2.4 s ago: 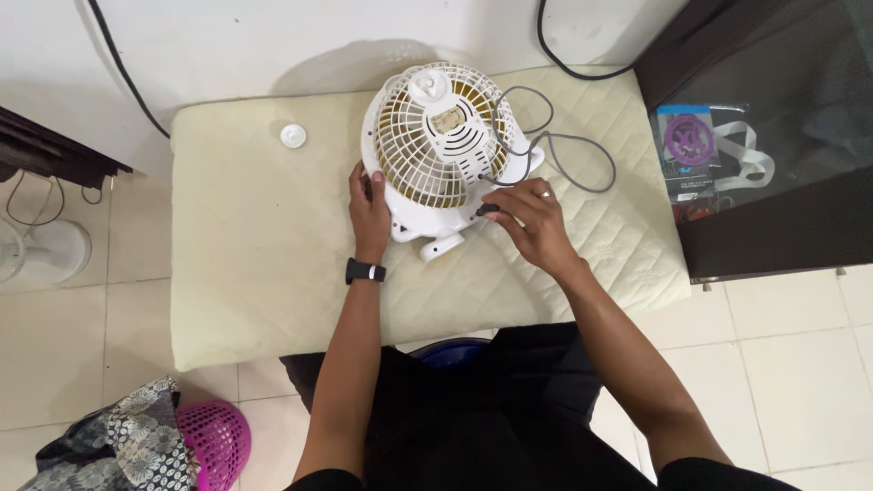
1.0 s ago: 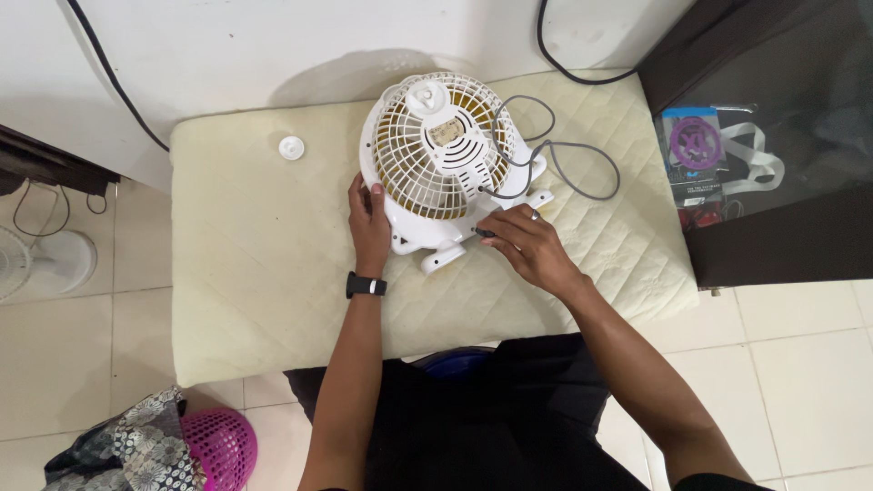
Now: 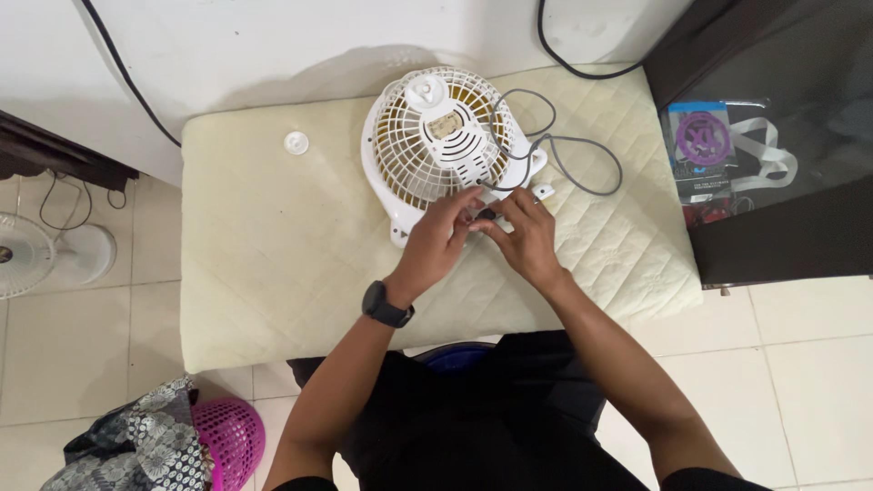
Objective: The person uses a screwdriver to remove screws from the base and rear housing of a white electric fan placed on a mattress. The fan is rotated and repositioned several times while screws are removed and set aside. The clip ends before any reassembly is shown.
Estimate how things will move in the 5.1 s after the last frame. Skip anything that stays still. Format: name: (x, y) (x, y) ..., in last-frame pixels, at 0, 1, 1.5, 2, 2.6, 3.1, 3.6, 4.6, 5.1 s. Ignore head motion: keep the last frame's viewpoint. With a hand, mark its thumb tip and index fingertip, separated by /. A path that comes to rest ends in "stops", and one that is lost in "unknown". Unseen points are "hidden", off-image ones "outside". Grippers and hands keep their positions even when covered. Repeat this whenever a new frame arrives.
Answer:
white electric fan: (445, 153) (445, 153) (445, 153) (445, 153) (445, 153) (445, 153) (445, 153) (483, 142) (480, 145)
black-handled screwdriver: (486, 215) hidden hidden (501, 226) (487, 221) (486, 223) (557, 217) (583, 236) (536, 207)
left hand: (465, 225)/(478, 191) (509, 230)/(514, 218) (513, 233)/(518, 215) (506, 236)/(505, 210) (479, 223)/(476, 202) (460, 199)/(456, 181) (370, 194)/(353, 182) (405, 143)/(418, 142) (406, 144)/(413, 136)
right hand: (473, 228)/(491, 209) (389, 288)/(422, 247) (394, 287)/(431, 237) (510, 229)/(503, 207) (495, 230)/(489, 216) (494, 238)/(482, 216) (592, 179)/(564, 177) (622, 223)/(605, 220) (532, 209)/(541, 194)

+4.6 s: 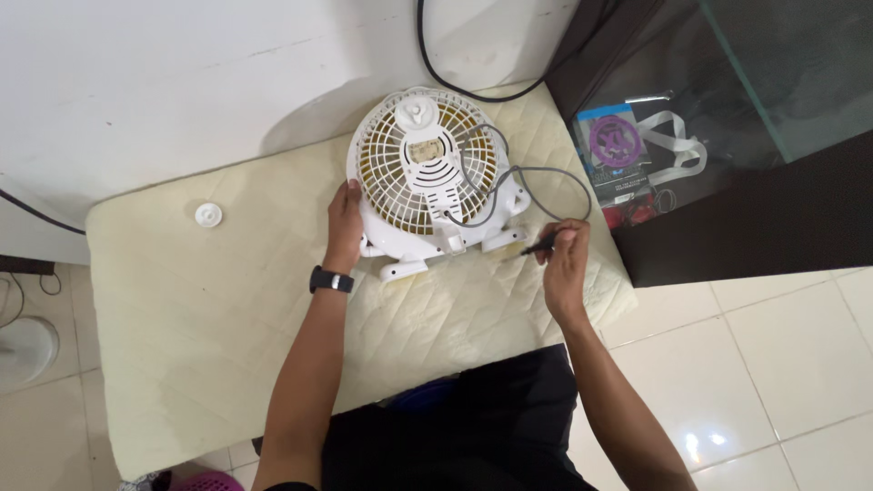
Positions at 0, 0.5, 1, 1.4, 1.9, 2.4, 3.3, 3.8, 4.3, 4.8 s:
black-handled screwdriver: (537, 247) (489, 228) (475, 245) (475, 244) (477, 242) (478, 240) (471, 228) stops
right hand: (570, 230)/(555, 229) (486, 230)/(491, 215) (465, 264)/(471, 238) (468, 261)/(474, 236) (468, 254)/(474, 231) (470, 254)/(475, 230) (487, 237)/(466, 218) (494, 237)/(469, 219) (483, 234)/(471, 223) (490, 238)/(472, 216)

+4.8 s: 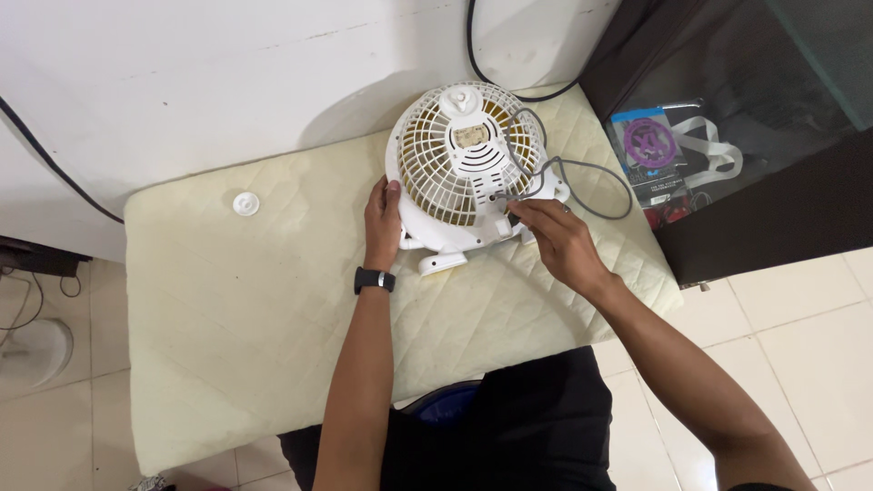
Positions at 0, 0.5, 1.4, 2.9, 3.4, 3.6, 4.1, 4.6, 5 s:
right hand: (530, 226)/(513, 203) (522, 228)/(515, 206) (528, 232)/(524, 213) (524, 223)/(537, 207) (516, 230)/(521, 208) (517, 231)/(521, 209) (518, 234)/(521, 214) (521, 231)/(516, 215) (517, 238)/(525, 219)

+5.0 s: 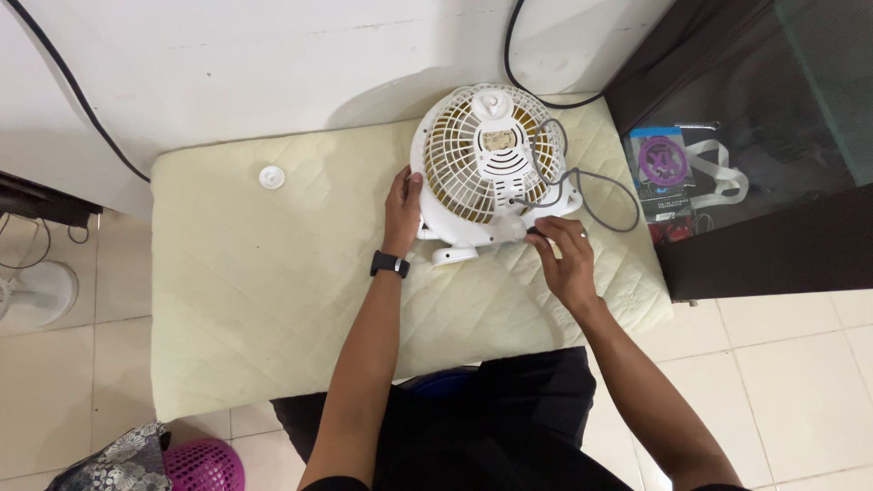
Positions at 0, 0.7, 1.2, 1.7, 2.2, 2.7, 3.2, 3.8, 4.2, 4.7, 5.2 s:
black-handled screwdriver: (533, 230) (533, 227) (534, 224) (531, 224) (531, 225) (535, 230) (528, 222) (530, 228) (532, 221) (544, 229) (624, 173)
left hand: (417, 175)/(416, 164) (416, 176)/(415, 164) (414, 175)/(412, 166) (414, 177)/(415, 166) (413, 177)/(413, 166) (414, 176)/(412, 166) (414, 176)/(413, 165) (416, 177)/(415, 166) (415, 175)/(415, 164) (415, 176)/(415, 165) (429, 236)/(408, 221)
right hand: (527, 239)/(537, 223) (532, 235)/(536, 215) (538, 231)/(540, 209) (532, 232)/(536, 210) (536, 230)/(539, 213) (527, 233)/(535, 213) (532, 227)/(530, 209) (526, 235)/(526, 213) (531, 229)/(534, 209) (533, 230)/(545, 215) (608, 163)/(606, 163)

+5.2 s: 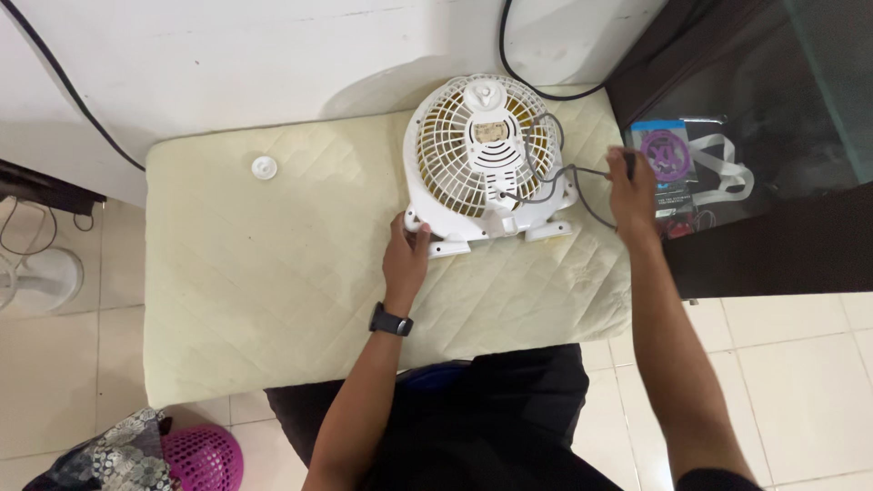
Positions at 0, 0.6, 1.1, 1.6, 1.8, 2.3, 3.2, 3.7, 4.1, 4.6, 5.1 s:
black-handled screwdriver: (629, 166) (557, 220) (468, 256) (587, 179) (597, 134) (577, 181) (607, 162) (639, 153) (578, 213) (542, 230) (552, 167)
gray power cord: (573, 169) (539, 237) (448, 246) (532, 153) (553, 120) (550, 137) (549, 170) (540, 168) (533, 190) (501, 212) (502, 187)
left hand: (426, 228)/(406, 213) (400, 203)/(380, 177) (377, 184)/(371, 163) (388, 216)/(387, 200) (390, 217)/(388, 201) (390, 216)/(388, 201) (436, 254)/(404, 200) (421, 234)/(403, 202) (417, 228)/(397, 200) (417, 230)/(397, 201) (417, 222)/(391, 195)
right hand: (613, 155)/(611, 155) (545, 209)/(545, 222) (456, 247)/(455, 256) (569, 176)/(578, 159) (578, 128)/(582, 102) (561, 166)/(566, 143) (596, 150)/(594, 155) (635, 155)/(625, 126) (561, 198)/(558, 190) (524, 217)/(527, 210) (532, 152)/(541, 136)

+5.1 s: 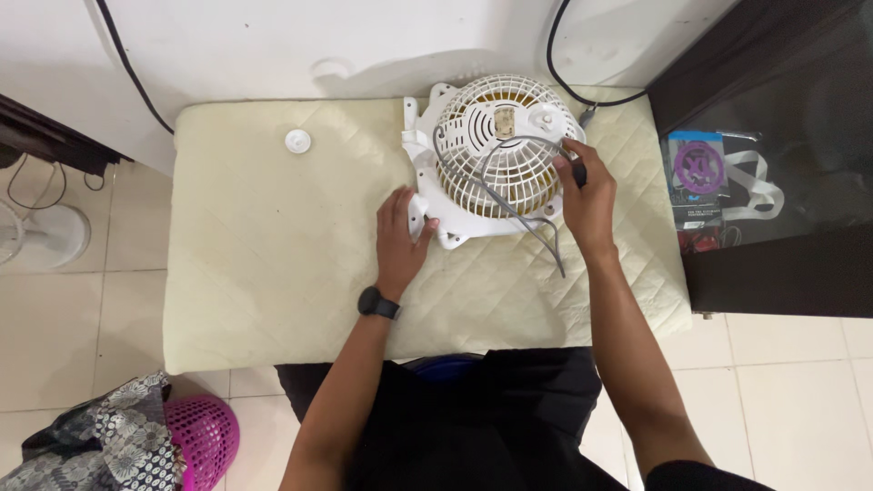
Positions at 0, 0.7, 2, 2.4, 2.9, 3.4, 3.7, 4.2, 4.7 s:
black-handled screwdriver: (577, 175) (730, 216) (733, 171) (628, 132) (722, 172) (605, 221) (562, 260) (501, 237) (475, 235)
small round white cap: (297, 140) (297, 140) (297, 140) (297, 140) (297, 140) (304, 151) (356, 187) (392, 207) (392, 207)
gray power cord: (525, 191) (612, 186) (648, 129) (600, 125) (620, 152) stops
left hand: (435, 220)/(412, 190) (398, 130)/(396, 126) (487, 141)/(488, 115) (493, 190)/(490, 155) (400, 200)/(403, 187) (325, 165)/(319, 143) (347, 175)/(348, 166) (457, 251)/(451, 234) (462, 256)/(458, 244)
right hand: (559, 158)/(569, 142) (727, 197)/(726, 199) (743, 125)/(738, 127) (624, 119)/(624, 110) (726, 140)/(725, 134) (664, 194)/(614, 192) (600, 219)/(571, 232) (509, 242)/(512, 217) (480, 241)/(473, 223)

